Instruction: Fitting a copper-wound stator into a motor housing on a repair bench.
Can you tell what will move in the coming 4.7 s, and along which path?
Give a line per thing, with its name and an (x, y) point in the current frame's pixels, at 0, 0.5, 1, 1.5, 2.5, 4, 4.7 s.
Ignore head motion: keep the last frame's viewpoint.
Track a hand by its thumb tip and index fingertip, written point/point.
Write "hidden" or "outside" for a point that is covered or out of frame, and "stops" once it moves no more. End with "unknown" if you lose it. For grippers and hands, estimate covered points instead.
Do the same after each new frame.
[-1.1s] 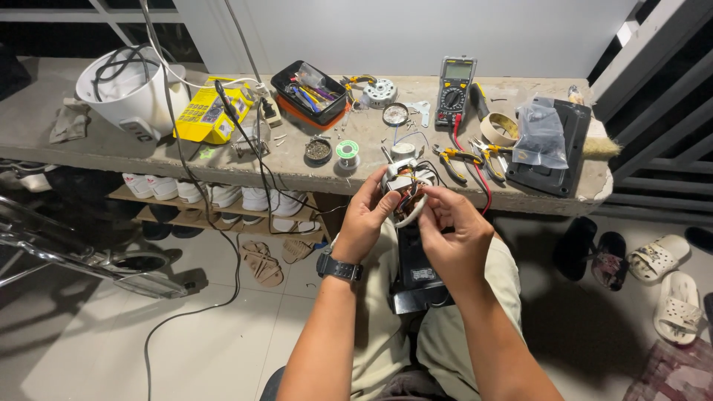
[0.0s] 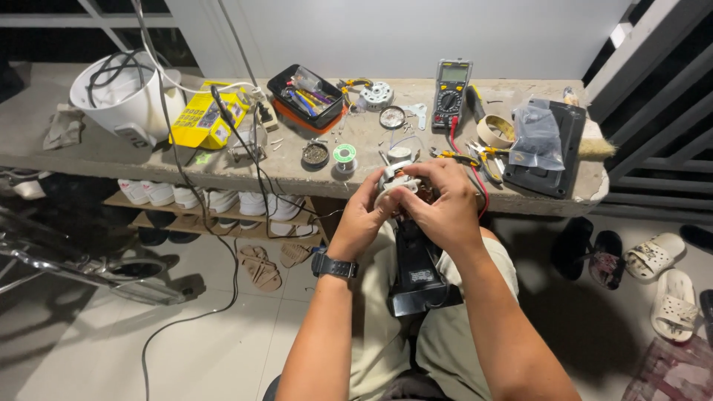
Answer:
round silver motor end cover: (377, 95) (377, 95) (377, 95) (377, 95) (377, 95) (374, 91) (400, 76)
left hand: (395, 197)/(388, 167) (383, 178)/(393, 164) (382, 177)/(389, 164) (381, 187)/(385, 170) (381, 186)/(385, 166) (373, 183)/(387, 173) (370, 181)/(382, 169)
right hand: (393, 193)/(407, 171) (425, 185)/(423, 174) (426, 188)/(423, 178) (424, 190)/(420, 182) (414, 212)/(425, 166) (375, 99)/(380, 67) (400, 98)/(406, 47)

